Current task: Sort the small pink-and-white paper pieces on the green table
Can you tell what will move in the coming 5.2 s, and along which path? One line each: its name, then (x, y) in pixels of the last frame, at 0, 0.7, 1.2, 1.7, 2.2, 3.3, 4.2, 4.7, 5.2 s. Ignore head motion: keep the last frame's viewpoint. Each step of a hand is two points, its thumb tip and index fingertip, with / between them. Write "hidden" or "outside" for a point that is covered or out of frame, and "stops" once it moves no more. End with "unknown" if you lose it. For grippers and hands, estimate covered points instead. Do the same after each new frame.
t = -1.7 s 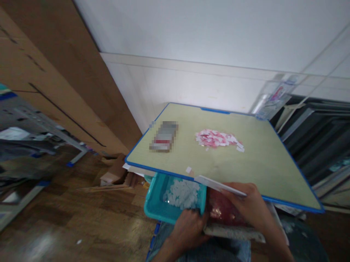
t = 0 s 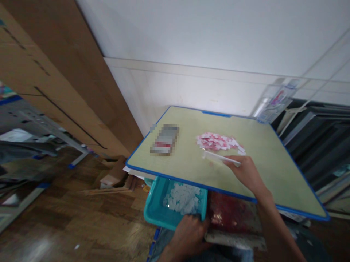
white plastic scraper card: (221, 158) (217, 179) (229, 178) (230, 166) (235, 152) hidden (257, 199) (272, 191) (255, 150)
right hand: (226, 161)/(221, 160) (220, 183)/(214, 183) (230, 179)/(222, 177) (240, 164)/(232, 166) (238, 154)/(233, 152) unknown

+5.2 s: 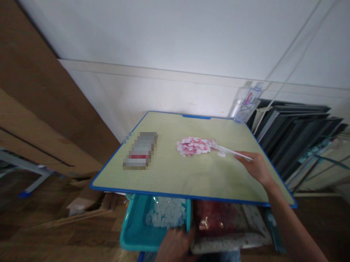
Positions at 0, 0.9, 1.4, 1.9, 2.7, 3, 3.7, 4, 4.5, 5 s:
white plastic scraper card: (232, 152) (235, 151) (242, 163) (242, 183) (240, 155) (256, 171) (234, 187) (242, 190) (243, 193) (240, 197)
small white paper square: hidden hidden hidden (214, 180) (205, 186) stops
right hand: (235, 157)/(230, 154) (238, 156)/(233, 155) (246, 165)/(241, 164) (249, 185)/(239, 182) (246, 159)/(240, 159) (260, 174)/(252, 173) (241, 190)/(230, 186) (249, 194)/(238, 188) (248, 197)/(237, 190) (249, 201)/(236, 195)

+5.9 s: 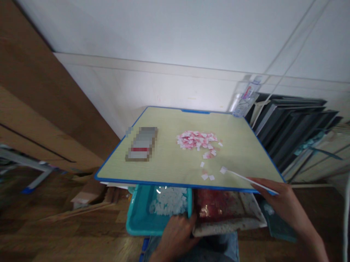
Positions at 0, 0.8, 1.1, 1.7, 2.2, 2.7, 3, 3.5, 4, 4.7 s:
white plastic scraper card: (252, 181) (256, 171) (257, 173) (255, 171) (258, 173) (263, 174) (267, 181) (250, 186) (231, 175) (229, 177)
small white paper square: (223, 170) (230, 161) (230, 165) (227, 166) (230, 167) (237, 165) (236, 167) (220, 177) hidden hidden
right hand: (256, 185)/(249, 181) (259, 173)/(261, 174) (262, 174)/(263, 171) (260, 172)/(261, 169) (262, 172)/(265, 169) (267, 175)/(270, 171) (271, 181)/(273, 178) (257, 188)/(256, 185) (235, 178)/(236, 177) (232, 177)/(233, 179)

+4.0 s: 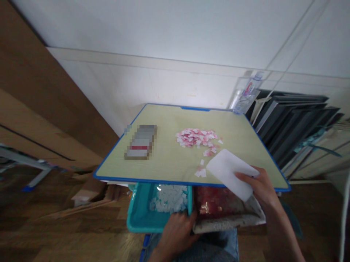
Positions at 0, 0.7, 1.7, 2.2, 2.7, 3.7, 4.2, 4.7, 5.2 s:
white plastic scraper card: (231, 173) (229, 175) (234, 173) (230, 173) (228, 165) (227, 165) (241, 165) (252, 162) (244, 143)
right hand: (235, 176)/(236, 175) (232, 175)/(233, 177) (238, 174)/(238, 176) (233, 174)/(234, 176) (232, 166)/(233, 166) (232, 165)/(233, 167) (243, 163)/(244, 164) (255, 166)/(252, 165) (246, 147)/(242, 146)

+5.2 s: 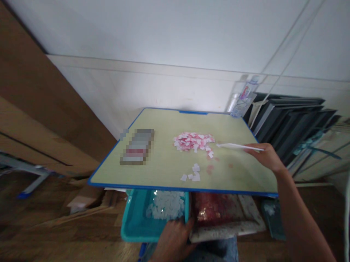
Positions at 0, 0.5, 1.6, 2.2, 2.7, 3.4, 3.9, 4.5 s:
white plastic scraper card: (241, 147) (245, 155) (241, 159) (236, 157) (239, 158) (238, 157) (227, 160) (216, 163)
right hand: (244, 151)/(240, 149) (248, 159)/(242, 156) (243, 161)/(237, 159) (238, 159)/(232, 159) (242, 161)/(236, 160) (239, 162)/(233, 160) (233, 164)/(224, 162) (227, 167)/(213, 165)

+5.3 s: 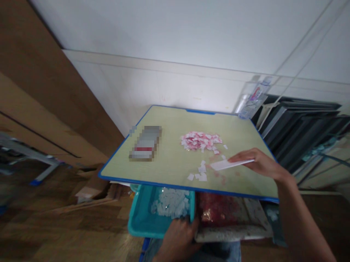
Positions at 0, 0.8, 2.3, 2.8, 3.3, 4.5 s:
white plastic scraper card: (230, 164) (231, 172) hidden (244, 176) (233, 159) (241, 158)
right hand: (236, 163)/(227, 163) (241, 173)/(231, 172) unknown

